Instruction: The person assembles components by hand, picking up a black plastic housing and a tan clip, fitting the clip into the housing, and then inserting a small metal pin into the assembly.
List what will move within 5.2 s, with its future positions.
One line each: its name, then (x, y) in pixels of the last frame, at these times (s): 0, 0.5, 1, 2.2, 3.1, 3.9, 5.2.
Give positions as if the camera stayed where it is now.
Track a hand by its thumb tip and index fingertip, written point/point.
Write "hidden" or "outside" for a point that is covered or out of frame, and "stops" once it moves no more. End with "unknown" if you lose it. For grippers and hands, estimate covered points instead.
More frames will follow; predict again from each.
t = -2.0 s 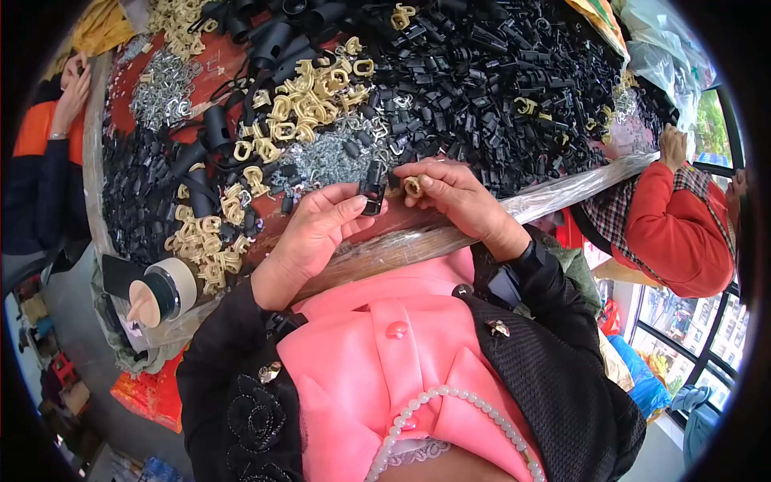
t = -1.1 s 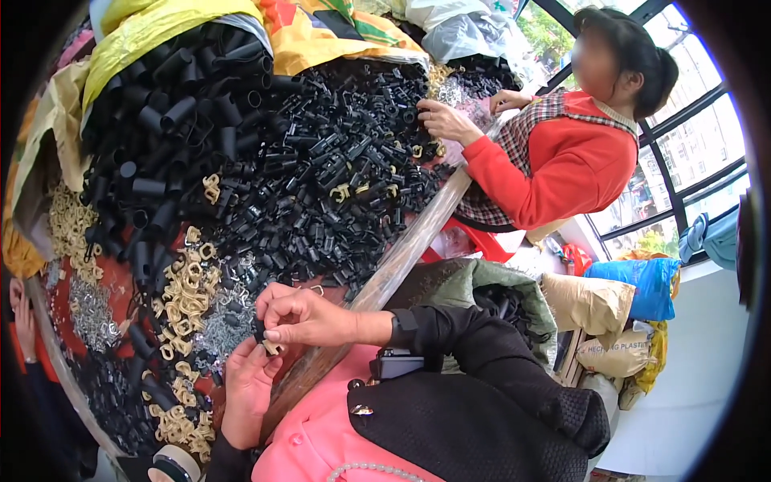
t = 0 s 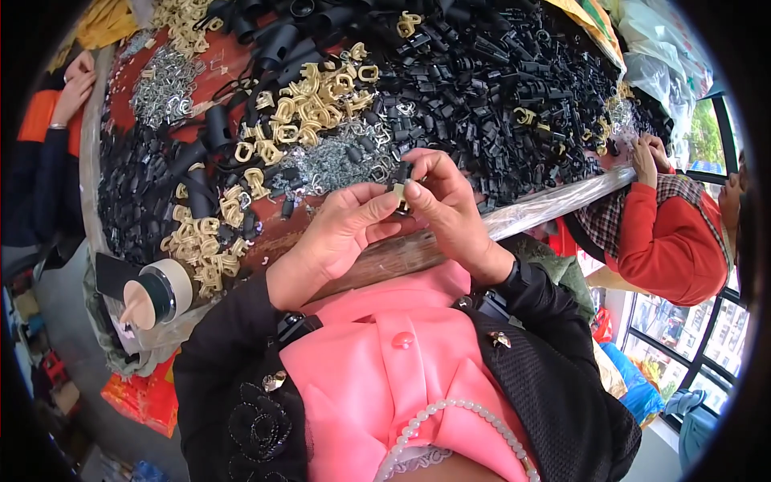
black plastic housing: (400, 188) (368, 190) (395, 186) (401, 201) (384, 192) (364, 164) (396, 200)
tan plastic clip: (400, 196) (366, 200) (395, 197) (399, 206) (379, 202) (359, 175) (397, 200)
black plastic tube: hidden hidden hidden hidden hidden (478, 107) (431, 206)
left hand: (389, 195)/(396, 192) (359, 201)/(368, 197) (386, 197)/(391, 188) (393, 205)/(402, 198) (369, 199)/(383, 199) (353, 168)/(362, 155) (399, 197)/(400, 188)
right hand: (411, 183)/(411, 178) (416, 204)/(413, 192) (420, 190)/(413, 177) (411, 207)/(411, 189) (460, 53)/(461, 44) (465, 108)/(473, 88) (420, 226)/(425, 183)

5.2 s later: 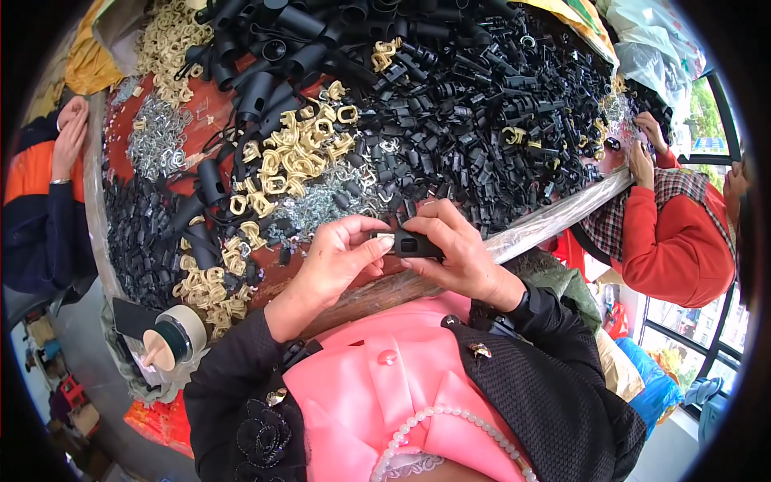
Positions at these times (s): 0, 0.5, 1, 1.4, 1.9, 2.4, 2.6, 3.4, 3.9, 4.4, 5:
black plastic housing: (384, 240) (375, 222) (382, 230) (382, 224) (387, 222) hidden hidden hidden hidden hidden hidden
black plastic tube: (418, 245) (405, 226) (411, 247) (411, 244) (414, 244) (421, 247) (415, 252) (426, 280) (481, 288) (501, 291) (501, 268)
left hand: (386, 238)/(388, 227) (388, 234)/(381, 202) (392, 247)/(363, 179) (387, 244)/(364, 189) (387, 238)/(379, 195) (393, 238)/(375, 196) (401, 243)/(381, 196) (425, 304)/(430, 239) (440, 345)/(466, 276) outside/(376, 409) (485, 172)/(453, 10)
right hand: (409, 264)/(410, 223) (395, 246)/(398, 204) (424, 294)/(373, 208) (448, 251)/(375, 198) (452, 230)/(380, 201) (458, 233)/(395, 214) (448, 264)/(395, 215) (404, 301)/(392, 258) (453, 305)/(458, 268) (469, 303)/(481, 269) (469, 279)/(481, 245)

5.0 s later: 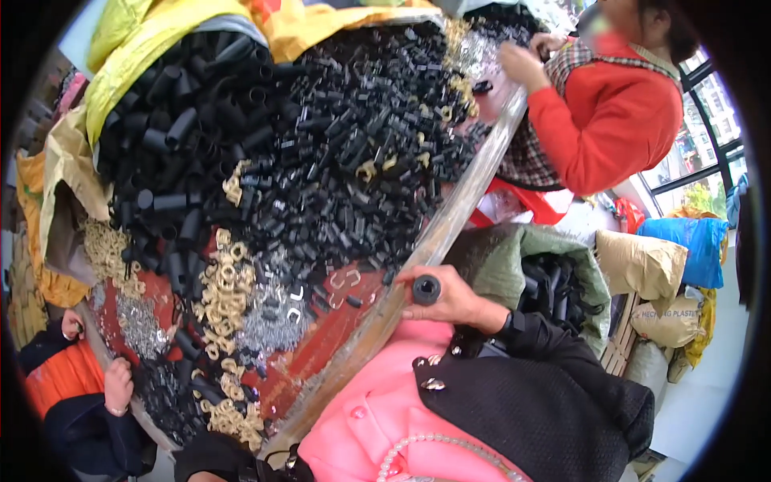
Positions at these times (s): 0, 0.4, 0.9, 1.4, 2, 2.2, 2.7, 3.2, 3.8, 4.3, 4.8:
black plastic tube: (425, 289) (408, 304) (353, 339) (341, 339) (372, 322) (491, 279) hidden hidden hidden hidden hidden
black plastic housing: hidden hidden hidden hidden hidden hidden hidden hidden (263, 265) (247, 204) (245, 308)
left hand: (170, 352)/(142, 273) (181, 305)/(142, 241) (347, 362)/(350, 321) (344, 361)/(341, 325) (342, 361)/(332, 313) (339, 345)/(330, 305) (343, 338)/(340, 311) (294, 307)/(291, 289) (264, 265)/(255, 239) (256, 202)/(246, 188) (270, 300)/(268, 300)
right hand: (401, 317)/(396, 283) (387, 319)/(379, 284) (359, 378)/(328, 346) (353, 373)/(318, 349) (370, 346)/(347, 323) (467, 300)/(458, 273) (542, 263)/(544, 241) (264, 202)/(248, 187) (278, 264)/(258, 248) (271, 205)/(262, 172) (334, 295)/(320, 289)

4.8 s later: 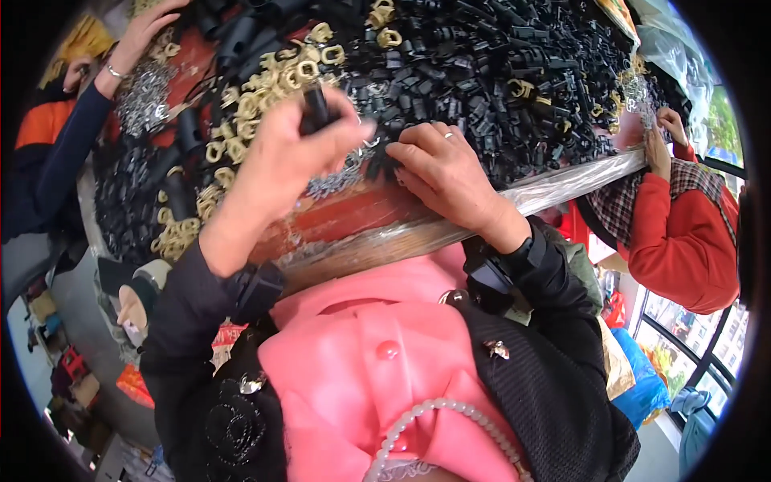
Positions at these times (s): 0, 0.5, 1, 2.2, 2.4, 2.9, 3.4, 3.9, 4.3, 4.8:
black plastic housing: (317, 111) (297, 218) (321, 205) (310, 188) (306, 183) (333, 182) (354, 179) stops
small metal pin: hidden hidden hidden (342, 191) (338, 181) (357, 176) hidden hidden hidden hidden
left hand: (364, 121)/(353, 120) (302, 220)/(318, 199) (318, 210)/(335, 191) (341, 201)/(339, 189) (338, 190)/(332, 187) (332, 181)/(351, 162) (342, 183)/(365, 173) (336, 182)/(359, 174) (333, 184)/(361, 179) (335, 186)/(358, 188)
right hand: (409, 170)/(402, 152) (414, 185)/(412, 174) (399, 154)/(396, 150) (344, 187)/(342, 195) (344, 180)/(340, 188) (362, 179)/(365, 179) (365, 194)/(360, 184) (387, 183)/(386, 167) (441, 159)/(435, 141) (427, 167)/(422, 146)

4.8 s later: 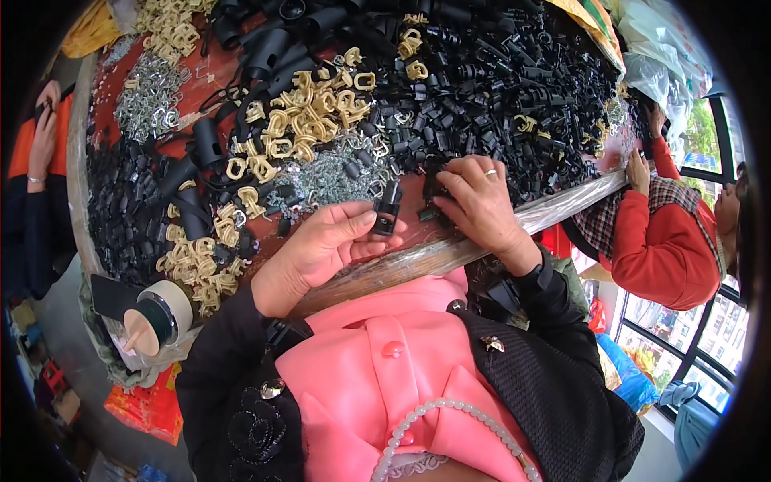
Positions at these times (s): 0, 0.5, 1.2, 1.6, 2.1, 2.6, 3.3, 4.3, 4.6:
black plastic housing: (388, 208) (389, 210) (353, 191) (350, 183) (343, 182) (348, 171) (361, 181) (378, 193) (380, 196)
small metal spring: hidden hidden hidden hidden (374, 147) (368, 180) (386, 194) (387, 206) (385, 214)
left hand: (369, 212)/(389, 215) (372, 214)/(390, 213) (332, 200)/(350, 191) (329, 195)/(345, 184) (324, 192)/(342, 182) (330, 182)/(352, 170) (342, 193)/(365, 181) (354, 204)/(369, 189) (361, 209)/(375, 198)
right hand: (448, 196)/(445, 176) (450, 182)/(449, 174) (367, 130)/(360, 110) (366, 139)/(359, 125) (380, 142)/(381, 136) (377, 176)/(373, 174) (397, 180)/(393, 185) (395, 204)/(398, 196) (400, 211)/(398, 203)

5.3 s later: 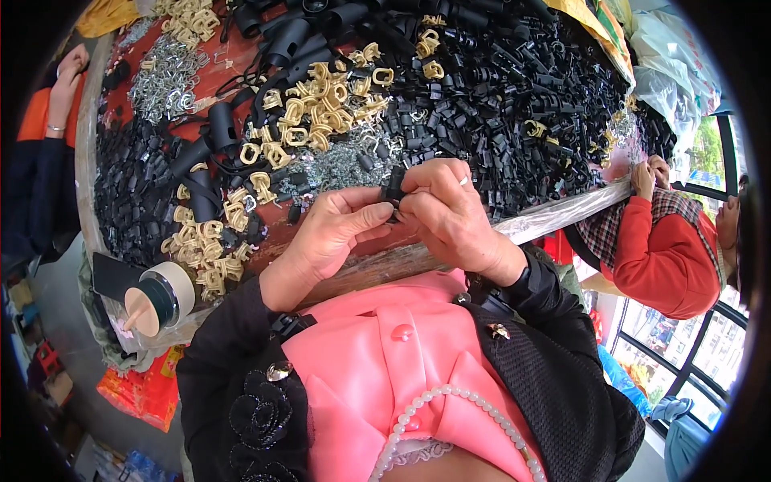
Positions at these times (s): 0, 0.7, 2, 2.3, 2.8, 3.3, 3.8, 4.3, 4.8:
black plastic housing: (393, 193) (389, 199) (393, 194) (388, 195) (371, 183) (398, 189) (399, 185) (396, 184) (393, 188)
tan plastic clip: hidden hidden hidden hidden hidden (417, 193) (410, 190) (408, 195) (394, 197)
left hand: (380, 205)/(391, 195) (365, 199)/(381, 199) (380, 204)/(390, 199) (374, 204)/(387, 195) (352, 194)/(366, 185) (380, 199)/(398, 185) (382, 199)/(396, 183) (378, 194)/(390, 182) (377, 199)/(387, 190)
right hand: (409, 210)/(413, 205) (405, 203)/(414, 198) (408, 210)/(415, 205) (391, 208)/(403, 189) (385, 115)/(393, 99) (416, 178)/(413, 188) (410, 182)/(407, 190) (422, 192)/(418, 190) (405, 191)/(410, 190)

